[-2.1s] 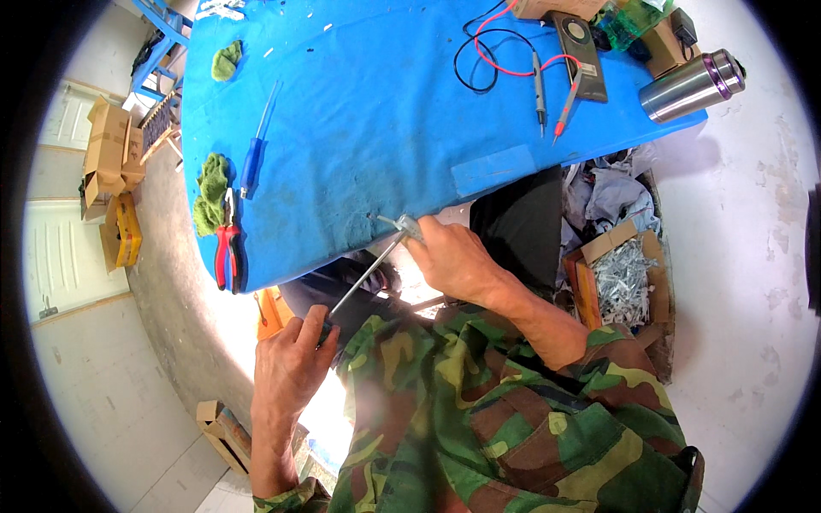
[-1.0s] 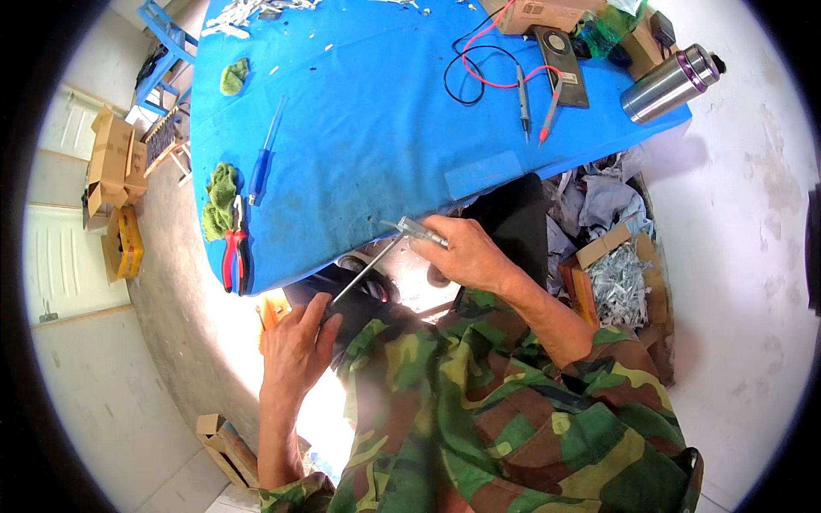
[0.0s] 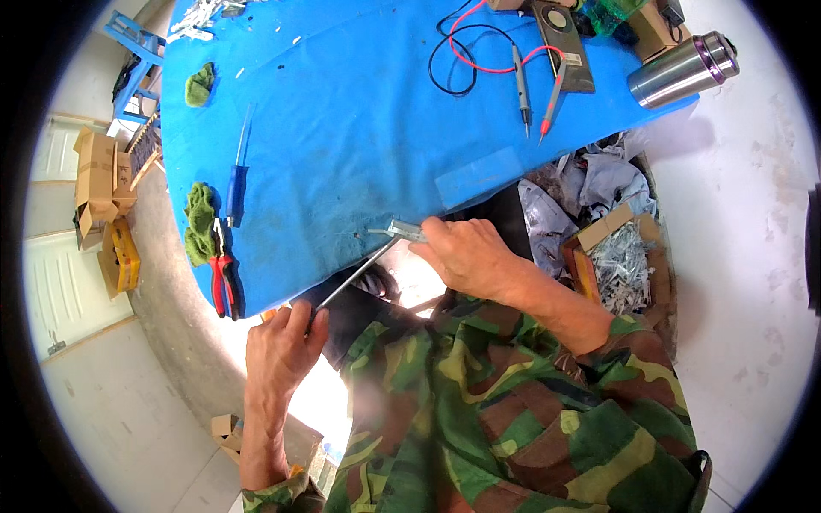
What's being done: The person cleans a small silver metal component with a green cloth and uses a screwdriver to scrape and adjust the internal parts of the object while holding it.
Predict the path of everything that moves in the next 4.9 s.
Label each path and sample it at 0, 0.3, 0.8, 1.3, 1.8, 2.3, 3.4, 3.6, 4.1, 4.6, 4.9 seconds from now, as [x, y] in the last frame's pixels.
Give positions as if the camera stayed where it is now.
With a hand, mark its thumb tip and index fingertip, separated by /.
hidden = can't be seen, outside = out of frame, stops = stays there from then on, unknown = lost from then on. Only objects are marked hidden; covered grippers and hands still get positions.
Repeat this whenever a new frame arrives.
teal-handled screwdriver: [340, 289] [343, 287] [337, 287] [339, 284] [342, 284] [345, 284] [350, 288] [350, 286] [351, 288] stops
small silver metal component: [407, 231] [407, 231] [405, 226] [414, 228] [411, 229] [411, 225] [409, 220] [408, 218] stops
left hand: [321, 313]/[303, 325] [324, 314]/[311, 319] [320, 313]/[304, 320] [321, 308]/[301, 319] [321, 309]/[303, 318] [331, 309]/[317, 315] [337, 314]/[322, 328] [336, 312]/[319, 325] [337, 318]/[319, 333] [351, 318]/[337, 339] [346, 316]/[330, 334]

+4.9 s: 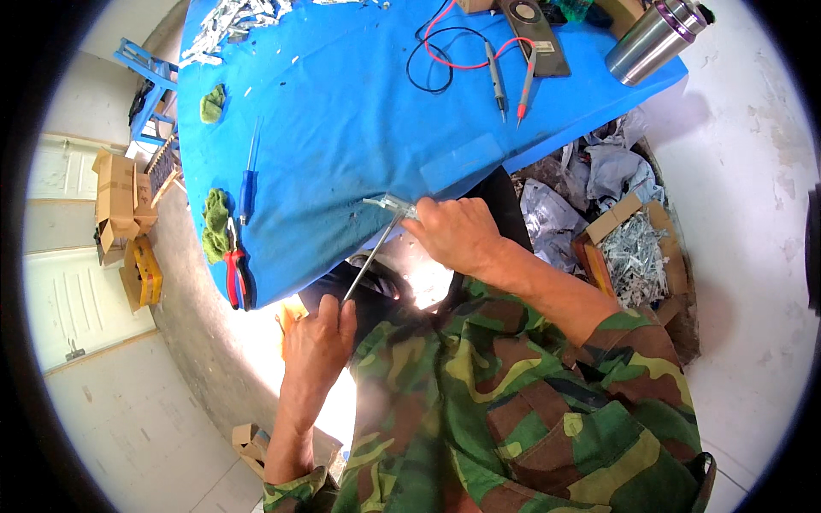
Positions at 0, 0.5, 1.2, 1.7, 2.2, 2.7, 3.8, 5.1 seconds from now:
teal-handled screwdriver: [357, 281] [366, 283] [379, 284] [393, 265] [404, 252] [385, 276] [348, 300] [396, 323]
small silver metal component: [400, 206] [401, 209] [402, 207] [408, 205] [413, 202] [414, 219] [408, 264] [432, 229]
left hand: [347, 304]/[333, 321] [359, 308]/[347, 328] [373, 304]/[378, 332] [385, 283]/[393, 312] [399, 266]/[404, 290] [380, 302]/[382, 315] [379, 322]/[380, 315] [393, 363]/[392, 346]
right hand: [406, 228]/[433, 226] [405, 231]/[433, 230] [404, 227]/[431, 228] [406, 224]/[427, 232] [411, 224]/[428, 235] [425, 215]/[411, 238] [408, 272]/[404, 252] [423, 240]/[427, 210]

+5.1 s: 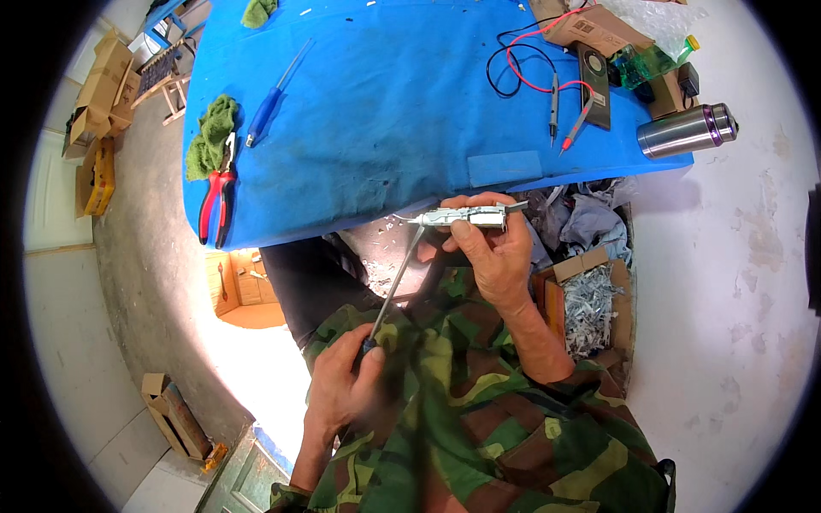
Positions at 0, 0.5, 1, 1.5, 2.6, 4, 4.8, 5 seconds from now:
teal-handled screwdriver: [386, 305] [389, 304] [392, 302] [395, 302] [389, 297] [378, 309] [358, 304] [339, 307]
small silver metal component: [467, 218] [465, 223] [463, 224] [463, 223] [468, 229] [447, 229] [442, 243] [438, 261]
left hand: [376, 348]/[373, 328] [383, 344]/[377, 323] [386, 347]/[382, 322] [388, 347]/[384, 324] [377, 336]/[369, 316] [373, 351]/[359, 323] [340, 345]/[335, 312] [315, 339]/[312, 312]
right hand: [455, 226]/[466, 198] [451, 234]/[460, 206] [449, 234]/[460, 206] [446, 234]/[458, 206] [449, 233]/[463, 213] [437, 241]/[443, 217] [434, 251]/[438, 234] [430, 268]/[430, 251]

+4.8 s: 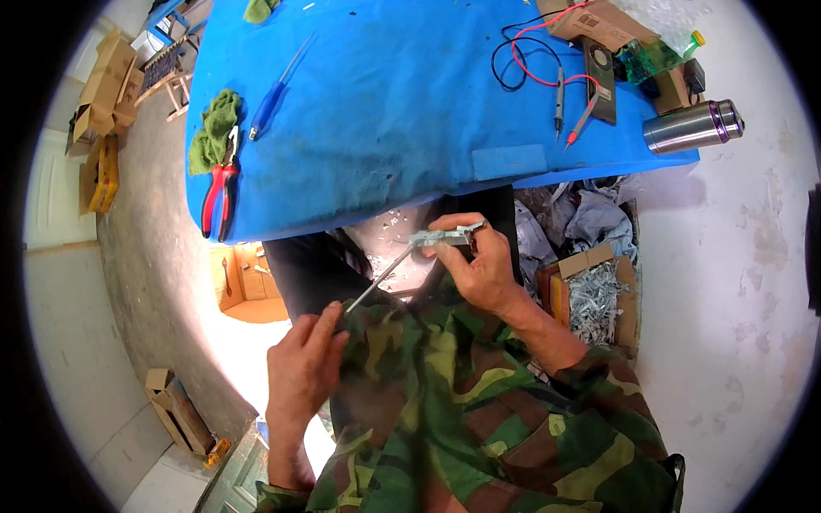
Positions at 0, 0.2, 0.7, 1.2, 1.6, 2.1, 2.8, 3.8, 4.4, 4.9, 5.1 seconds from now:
teal-handled screwdriver: [361, 299] [342, 302] [344, 299] [380, 311] [382, 304] [381, 303] [340, 300] [326, 305] [346, 292] [352, 305] [367, 303]
small silver metal component: [446, 237] [441, 255] [448, 253] [444, 229] [443, 218] [437, 223] [433, 241] [434, 271] [431, 217] [462, 199] [451, 206]
thin gray metal bracket: hidden hidden hidden hidden hidden hidden hidden [436, 258] [422, 221] [449, 201] [443, 194]
left hand: [342, 340]/[337, 307] [317, 333]/[315, 307] [313, 325]/[308, 307] [369, 354]/[357, 322] [367, 351]/[356, 327] [368, 348]/[358, 324] [309, 347]/[303, 312] [290, 326]/[288, 305] [318, 328]/[312, 307] [328, 350]/[318, 330] [337, 347]/[329, 325]
right hand: [438, 245]/[442, 228] [434, 262]/[434, 244] [439, 269]/[438, 250] [446, 229]/[442, 213] [454, 218]/[455, 205] [445, 225]/[447, 209] [442, 249]/[439, 227] [448, 269]/[428, 249] [432, 224]/[423, 205] [450, 212]/[447, 191] [437, 225]/[442, 204]

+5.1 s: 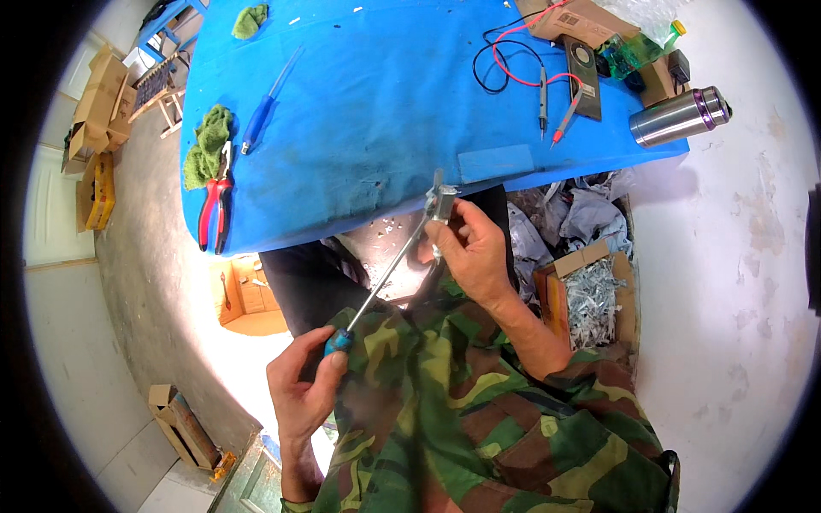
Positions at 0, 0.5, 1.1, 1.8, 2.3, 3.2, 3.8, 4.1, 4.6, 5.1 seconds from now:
teal-handled screwdriver: [363, 308] [375, 300] [365, 297] [344, 290] [369, 300] [338, 298] [357, 289] [375, 277] [390, 279] [345, 260]
small silver metal component: [441, 210] [435, 217] [433, 226] [426, 237] [431, 217] [430, 245] [441, 240] [419, 270] [417, 265] [559, 257]
thin gray metal bracket: [432, 199] [424, 201] [419, 211] [407, 220] [413, 209] [409, 229] [345, 290] [350, 296] [403, 247] [575, 228]
left hand: [335, 352]/[326, 331] [350, 345]/[342, 325] [341, 342]/[329, 321] [309, 323]/[309, 310] [351, 338]/[340, 315] [312, 334]/[306, 308] [324, 333]/[322, 312] [335, 325]/[340, 306] [355, 318]/[364, 306] [319, 294]/[325, 282]
right hand: [428, 229]/[432, 209] [420, 240]/[431, 218] [427, 248]/[429, 234] [427, 259]/[425, 244] [422, 228]/[434, 217] [429, 243]/[422, 238] [443, 223]/[425, 229] [399, 288]/[391, 265] [404, 283]/[395, 271] [575, 241]/[565, 236]

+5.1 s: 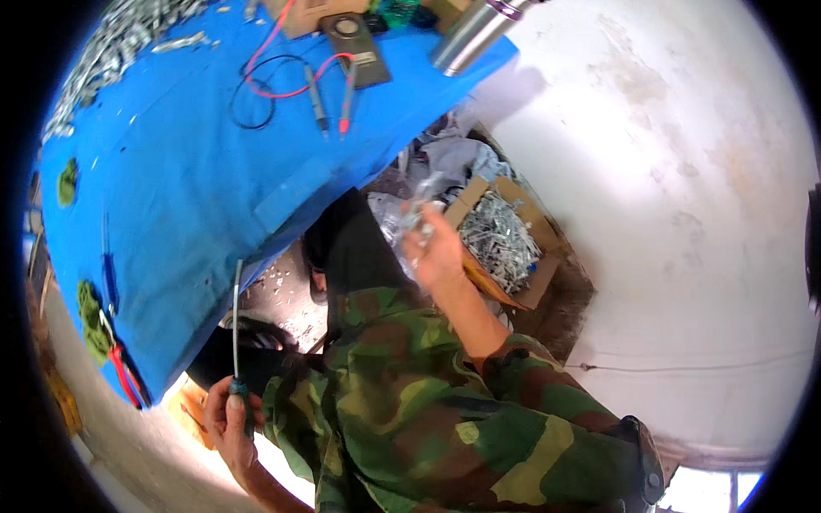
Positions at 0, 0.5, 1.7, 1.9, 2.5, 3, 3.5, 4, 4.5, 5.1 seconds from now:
teal-handled screwdriver: [236, 351] [187, 319] [139, 295] stops
small silver metal component: [422, 231] [465, 245] [312, 274] [301, 289] [289, 318] [280, 327] [281, 331] [279, 335] [277, 337] [276, 343]
left hand: [233, 394]/[233, 379] [192, 362]/[191, 346] [210, 334]/[194, 316] [277, 329]/[264, 315] [279, 334]/[271, 321] [277, 353]/[270, 334] [270, 348]/[266, 342] [265, 344]/[268, 338] [266, 350]/[265, 339] [257, 354]/[260, 338]
right hand: [429, 207]/[418, 208] [478, 233]/[462, 224] [322, 293]/[296, 258] [314, 304]/[283, 275] [305, 325]/[269, 307] [300, 337]/[267, 318] [299, 340]/[269, 319] [300, 345]/[271, 318] [295, 347]/[272, 320] [297, 350]/[274, 326]

